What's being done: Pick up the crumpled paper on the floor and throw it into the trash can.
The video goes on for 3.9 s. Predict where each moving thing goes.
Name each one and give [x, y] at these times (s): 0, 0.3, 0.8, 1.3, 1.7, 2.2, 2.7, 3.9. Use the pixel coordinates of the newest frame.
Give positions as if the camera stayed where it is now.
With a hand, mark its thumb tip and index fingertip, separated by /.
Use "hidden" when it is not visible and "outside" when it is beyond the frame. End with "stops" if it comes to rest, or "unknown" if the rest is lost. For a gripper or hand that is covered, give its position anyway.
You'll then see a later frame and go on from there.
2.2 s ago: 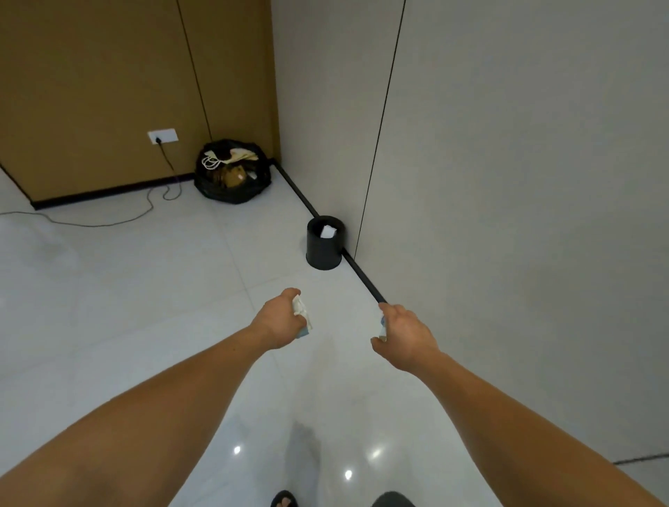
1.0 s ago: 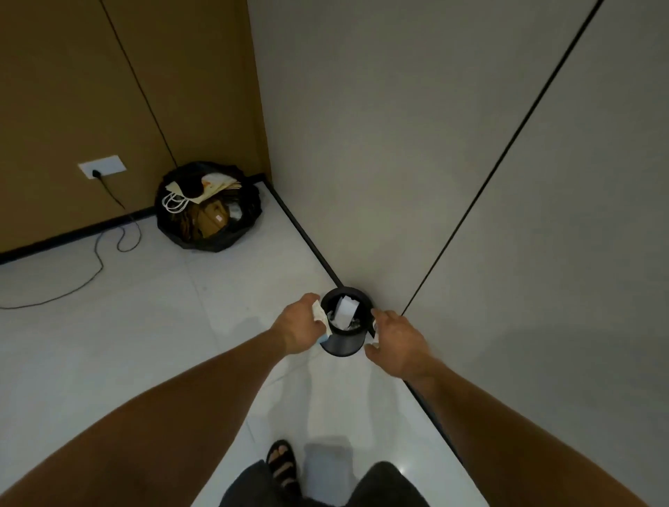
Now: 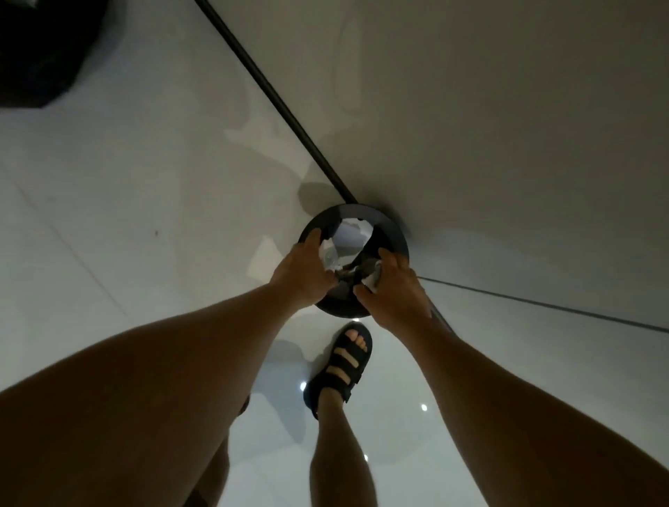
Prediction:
left hand: [337, 275]/[320, 231] [304, 260]/[286, 211] outside unknown
right hand: [354, 285]/[379, 249] [354, 299]/[387, 262] outside unknown

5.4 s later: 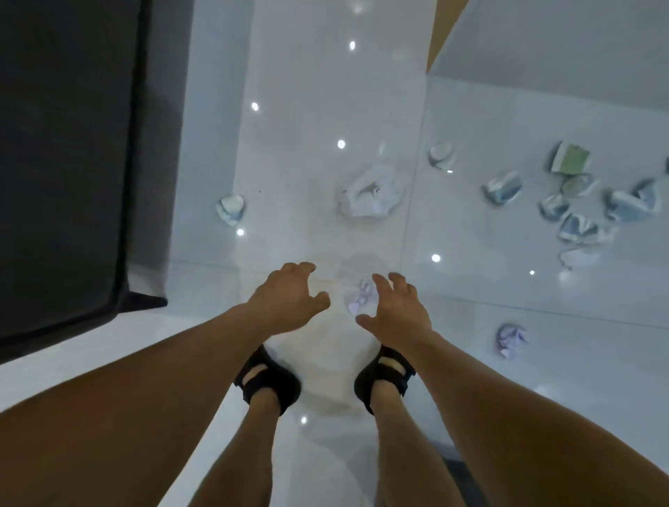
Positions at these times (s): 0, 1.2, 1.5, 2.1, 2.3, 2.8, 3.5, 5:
crumpled lilac paper ball: [362, 298] [226, 275] [219, 285] [173, 266] [71, 326] hidden hidden hidden
crushed white and blue paper cup: [230, 209] [230, 209] [235, 227] [220, 253] [143, 308] hidden hidden hidden
left hand: [328, 293]/[311, 263] [228, 274]/[223, 265] [220, 287]/[214, 276] [158, 269]/[153, 253] [29, 343]/[33, 311] unknown
right hand: [357, 315]/[376, 272] [245, 253]/[222, 214] [242, 230]/[223, 222] [215, 259]/[184, 226] [131, 327]/[63, 268] unknown

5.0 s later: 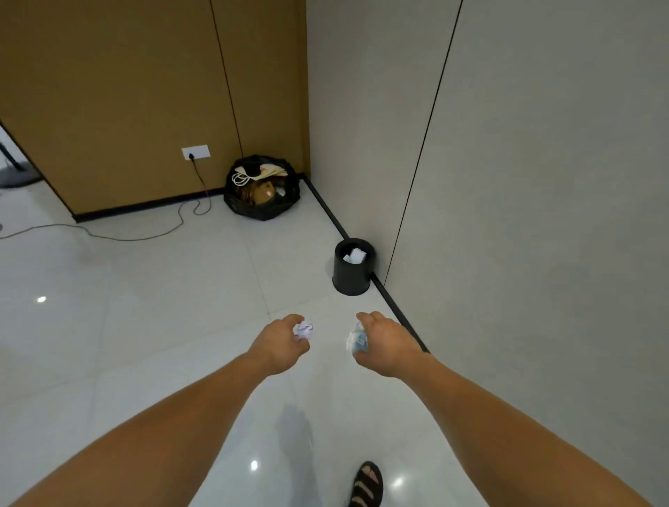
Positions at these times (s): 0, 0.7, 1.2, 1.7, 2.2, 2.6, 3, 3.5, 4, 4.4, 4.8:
crumpled lilac paper ball: [303, 329] [312, 197] [343, 192] [350, 236] [349, 223] hidden hidden hidden hidden hidden hidden
crushed white and blue paper cup: [356, 339] [336, 204] [354, 201] [356, 240] hidden hidden hidden hidden hidden hidden hidden
left hand: [309, 334]/[300, 320] [314, 198]/[311, 197] [342, 194]/[342, 193] [352, 238]/[351, 237] [345, 223]/[346, 217] [364, 186]/[375, 182] [392, 214]/[415, 216] [428, 339]/[471, 355] outside outside unknown
right hand: [356, 347]/[357, 312] [335, 210]/[341, 199] [351, 203]/[359, 200] [354, 243]/[361, 240] [357, 230]/[370, 228] [365, 201]/[385, 200] [389, 228]/[418, 236] [407, 360]/[441, 407] outside outside unknown

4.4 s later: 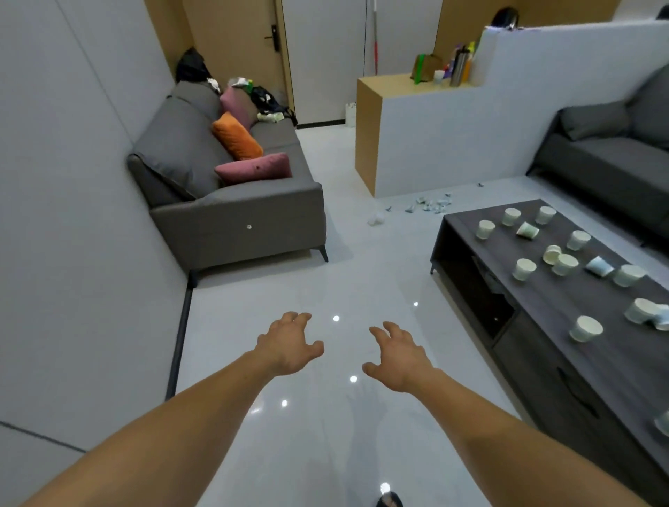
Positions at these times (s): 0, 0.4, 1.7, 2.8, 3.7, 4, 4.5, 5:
crumpled white tissue: [375, 220] [375, 220] [375, 220] [375, 220] [374, 203] [377, 197] [373, 216] [358, 188]
small crumpled white paper cup: [389, 208] [389, 208] [389, 208] [389, 208] [389, 208] [389, 208] [388, 211] [370, 187]
left hand: [322, 341]/[306, 311] [352, 251]/[339, 236] [389, 139]/[380, 137] [376, 162]/[368, 166] [381, 202]/[369, 199] [380, 196]/[379, 198] [376, 215]/[371, 216] [360, 188]/[357, 188]
right hand: [363, 362]/[373, 324] [381, 265]/[387, 241] [405, 146]/[408, 138] [386, 168]/[381, 165] [373, 204]/[373, 204] [378, 195]/[377, 197] [387, 211]/[387, 209] [369, 187]/[366, 186]

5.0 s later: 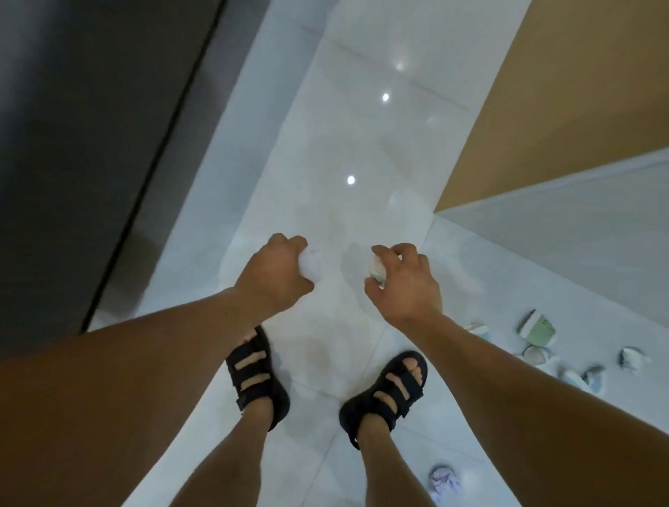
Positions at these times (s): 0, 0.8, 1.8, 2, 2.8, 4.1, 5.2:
crumpled white tissue: [308, 263] hidden hidden hidden hidden hidden outside
small crumpled white paper cup: [377, 268] hidden hidden hidden hidden hidden outside

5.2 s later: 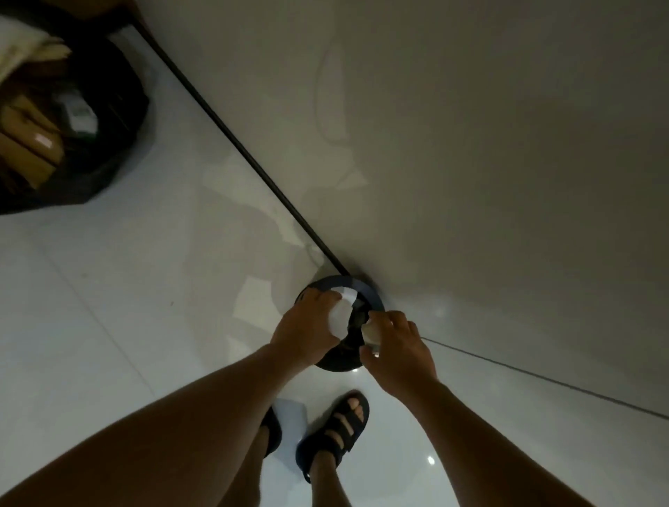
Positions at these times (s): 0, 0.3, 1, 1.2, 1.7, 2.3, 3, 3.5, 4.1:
small crumpled white paper cup: [371, 333] [354, 322] hidden hidden hidden hidden hidden hidden hidden
left hand: [344, 334]/[338, 295] [334, 339]/[338, 301] [348, 368]/[330, 290] [371, 443]/[356, 335] outside unknown
right hand: [361, 344]/[370, 312] [347, 331]/[358, 306] [379, 373]/[400, 326] [411, 452]/[449, 386] unknown

